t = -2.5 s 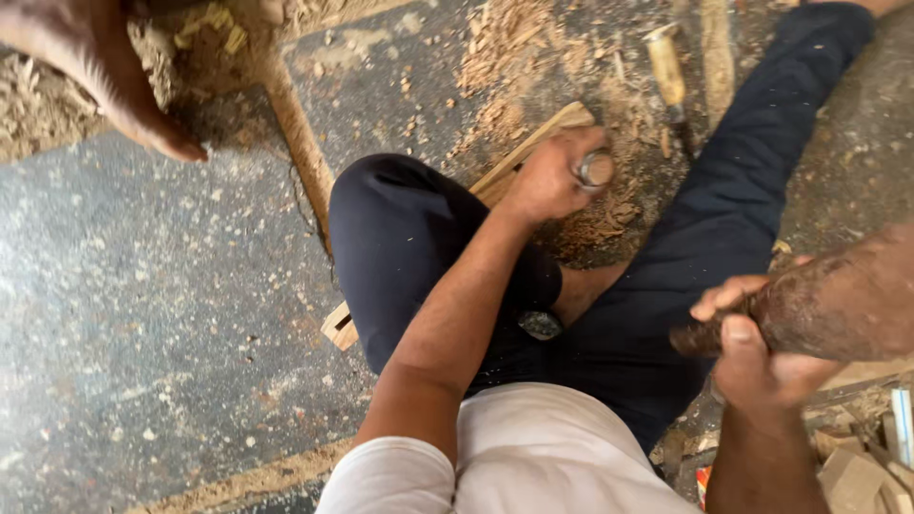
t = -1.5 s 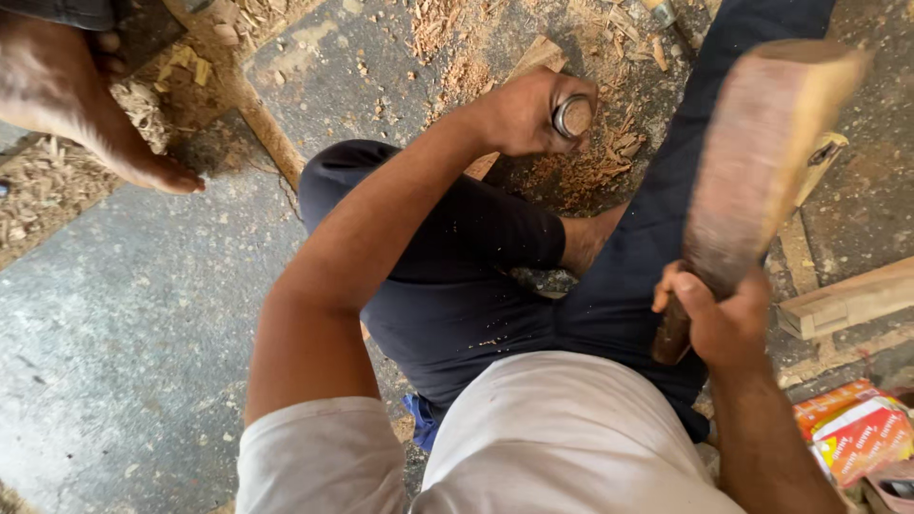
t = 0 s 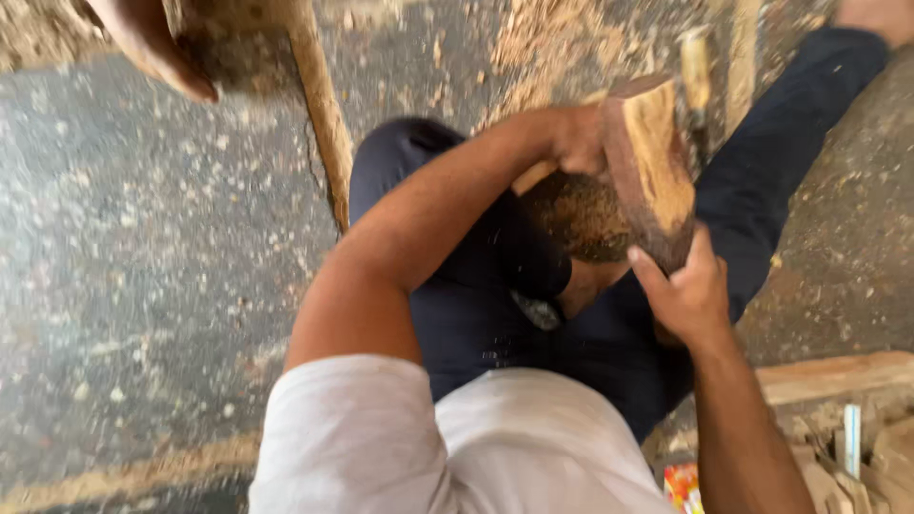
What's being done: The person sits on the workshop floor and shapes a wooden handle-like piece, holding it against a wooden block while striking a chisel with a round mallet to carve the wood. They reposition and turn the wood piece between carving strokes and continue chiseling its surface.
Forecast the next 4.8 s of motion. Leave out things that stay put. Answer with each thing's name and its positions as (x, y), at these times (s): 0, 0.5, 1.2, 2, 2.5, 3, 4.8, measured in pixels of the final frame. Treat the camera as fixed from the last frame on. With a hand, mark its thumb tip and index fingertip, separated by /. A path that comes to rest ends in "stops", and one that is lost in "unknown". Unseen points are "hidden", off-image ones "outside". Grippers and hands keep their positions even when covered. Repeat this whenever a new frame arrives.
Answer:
wooden club mallet: (654, 193) (639, 176) (573, 255) (533, 254) (536, 256) (541, 252) (619, 169)
dark-handled wide chisel: hidden hidden (551, 92) (465, 102) stops
light-handled narrow chisel: (695, 93) (695, 93) (695, 93) (695, 93) (675, 93) (650, 93) hidden
left hand: (627, 191)/(669, 164) (612, 180)/(648, 128) (564, 116)/(571, 92) (600, 66)/(592, 24) (631, 53)/(616, 35) (596, 92)/(594, 81) (534, 116)/(541, 93)
right hand: (636, 257)/(670, 231) (621, 240)/(645, 216) (568, 261)/(549, 264) (523, 282)/(543, 249) (515, 278)/(558, 243) (520, 282)/(552, 240) (608, 231)/(650, 172)

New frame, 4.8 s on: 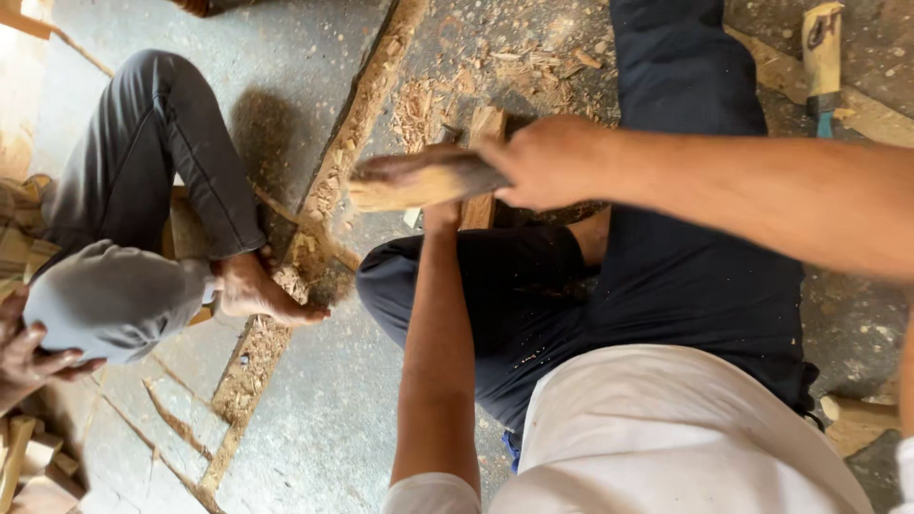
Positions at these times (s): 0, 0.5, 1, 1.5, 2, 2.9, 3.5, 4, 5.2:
wooden club mallet: (443, 178) (701, 116) (708, 99) (710, 82) (734, 71) (725, 120) (682, 105) (448, 120) (550, 179)
light-handled narrow chisel: hidden (442, 163) (438, 137) (468, 82) (460, 101) (410, 145) (452, 135) (450, 153) (456, 198)
left hand: (466, 160)/(458, 144) (469, 152)/(465, 156) (457, 131)/(453, 134) (476, 86)/(470, 86) (458, 72)/(451, 73) (429, 129)/(424, 138) (480, 125)/(470, 131) (484, 144)/(474, 128) (449, 227)/(448, 234)
right hand: (486, 212)/(474, 152) (718, 174)/(742, 165) (733, 184)/(745, 181) (725, 178)/(739, 174) (714, 181)/(724, 180) (750, 153)/(760, 162) (701, 160)/(723, 123) (508, 174)/(521, 117) (572, 235)/(579, 245)

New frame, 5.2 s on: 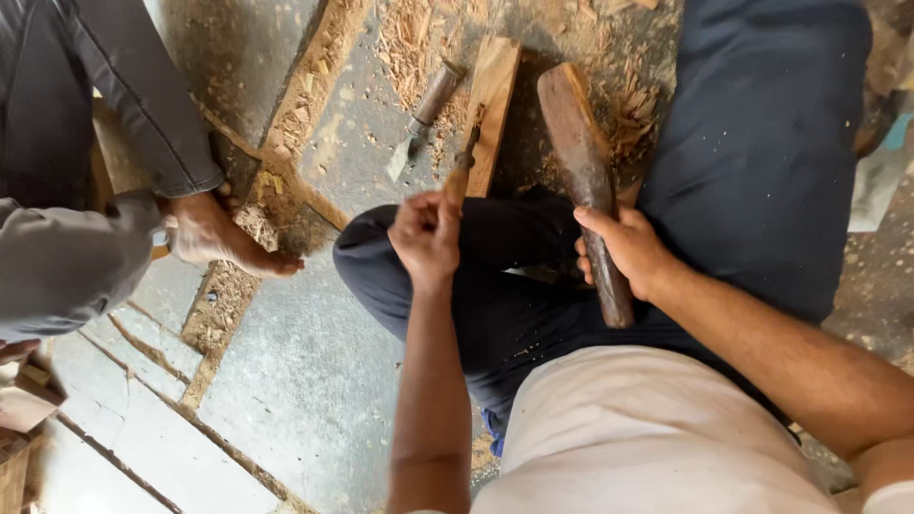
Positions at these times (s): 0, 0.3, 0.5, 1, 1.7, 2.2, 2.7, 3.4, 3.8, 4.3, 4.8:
wooden club mallet: (586, 178) (596, 179) (597, 162) (272, 84) (600, 201) (602, 200) (594, 204) (596, 227) stops
light-handled narrow chisel: (460, 171) (456, 98) (440, 130) (421, 107) (450, 119) (451, 157) (468, 174) (520, 238) (613, 91) (613, 118) (575, 139)
left hand: (445, 191)/(444, 199) (491, 80)/(464, 83) (472, 100)/(450, 109) (445, 101)/(445, 85) (469, 89)/(469, 79) (435, 129)/(439, 130) (469, 185)/(457, 168) (497, 251)/(496, 224) (498, 118)/(486, 85) (400, 82)/(389, 62) (482, 96)/(489, 77)
right hand: (583, 211)/(588, 220) (585, 203)/(589, 212) (585, 204)/(591, 201) (470, 208)/(474, 105) (593, 227)/(596, 229) (597, 224)/(598, 229) (595, 278)/(609, 219) (522, 249)/(497, 220) (598, 142)/(611, 105) (562, 137)/(573, 106) (523, 132)/(534, 120)

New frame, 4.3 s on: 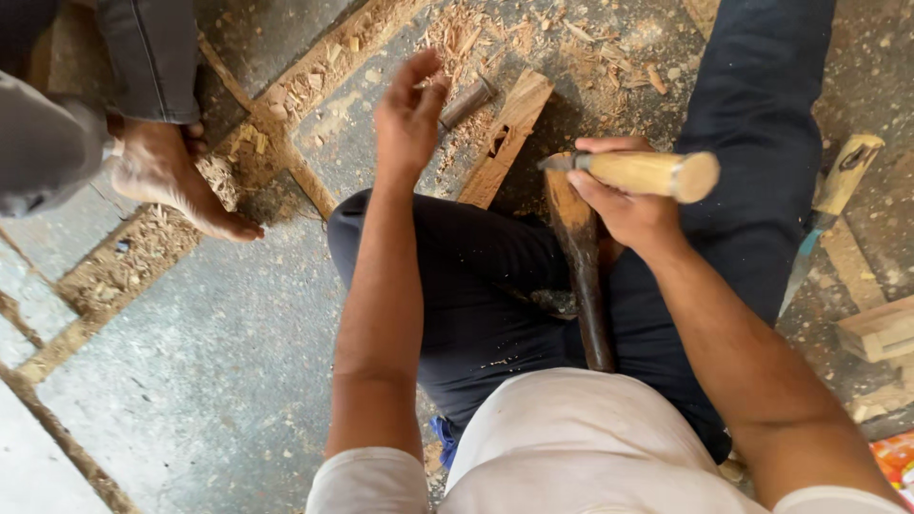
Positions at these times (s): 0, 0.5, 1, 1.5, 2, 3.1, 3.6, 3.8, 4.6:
light-handled narrow chisel: (628, 171) (564, 181) (516, 194) (573, 33) hidden (691, 64) (577, 65) (660, 32) (660, 71)
wooden piece with mortise slots: (501, 146) (501, 146) (501, 146) (501, 146) hidden (482, 96) (479, 106) (490, 113) (494, 140)
left hand: (439, 86)/(430, 66) (494, 127)/(504, 112) (499, 165)/(513, 129) (605, 47)/(586, 37) (677, 20)/(653, 15) (385, 277)/(372, 263) (395, 280)/(381, 264) (399, 300)/(384, 284) (420, 301)/(397, 280)
right hand: (581, 176)/(598, 152) (538, 165)/(555, 156) (514, 168)/(525, 152) (583, 136)/(591, 89) (586, 155)/(597, 124) (641, 79)/(658, 39) (571, 78)/(575, 50) (627, 55)/(631, 31) (614, 84)/(624, 59)

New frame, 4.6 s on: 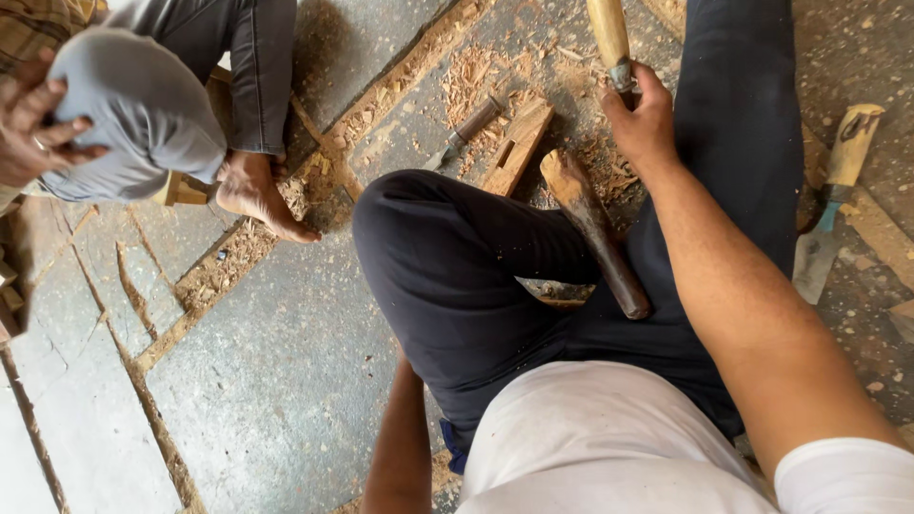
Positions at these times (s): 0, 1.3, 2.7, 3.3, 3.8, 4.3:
dark-handled wide chisel: (463, 134) (463, 134) (463, 134) (475, 157) (482, 158) (468, 146)
wooden piece with mortise slots: (511, 157) (519, 176) stops
left hand: (453, 311)/(433, 293) (435, 315)/(419, 299) (417, 338)/(398, 312) (494, 140)/(504, 111) (497, 136)/(500, 112) (498, 125)/(478, 114)
right hand: (602, 94)/(610, 73) (603, 94)/(622, 68) (700, 71)/(708, 46) (630, 178)/(633, 150) (651, 165)/(672, 127) (580, 278)/(618, 218)

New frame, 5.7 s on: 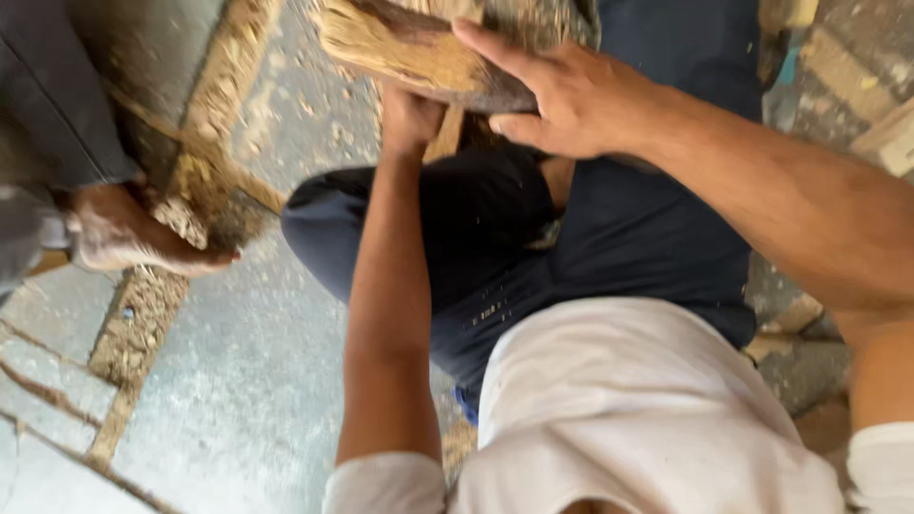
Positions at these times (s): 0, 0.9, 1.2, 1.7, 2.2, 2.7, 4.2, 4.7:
wooden club mallet: (450, 67) (447, 27) (528, 57) (506, 57) (443, 31) (550, 70) (540, 163) (540, 163)
dark-handled wide chisel: hidden hidden (428, 133) (395, 93) (412, 94) (431, 94) (395, 28) (380, 113)
left hand: (462, 75)/(448, 52) (460, 90)/(450, 65) (455, 116)/(443, 111) (425, 76)/(413, 65) (459, 77)/(443, 43) (463, 95)/(447, 86) (409, 29)/outside (422, 48)/(409, 20)
right hand: (486, 133)/(446, 10) (503, 138)/outside (551, 134)/(561, 7) (540, 155)/(558, 10) (521, 163)/outside (582, 167)/(589, 79) (567, 90)/(579, 13) outside

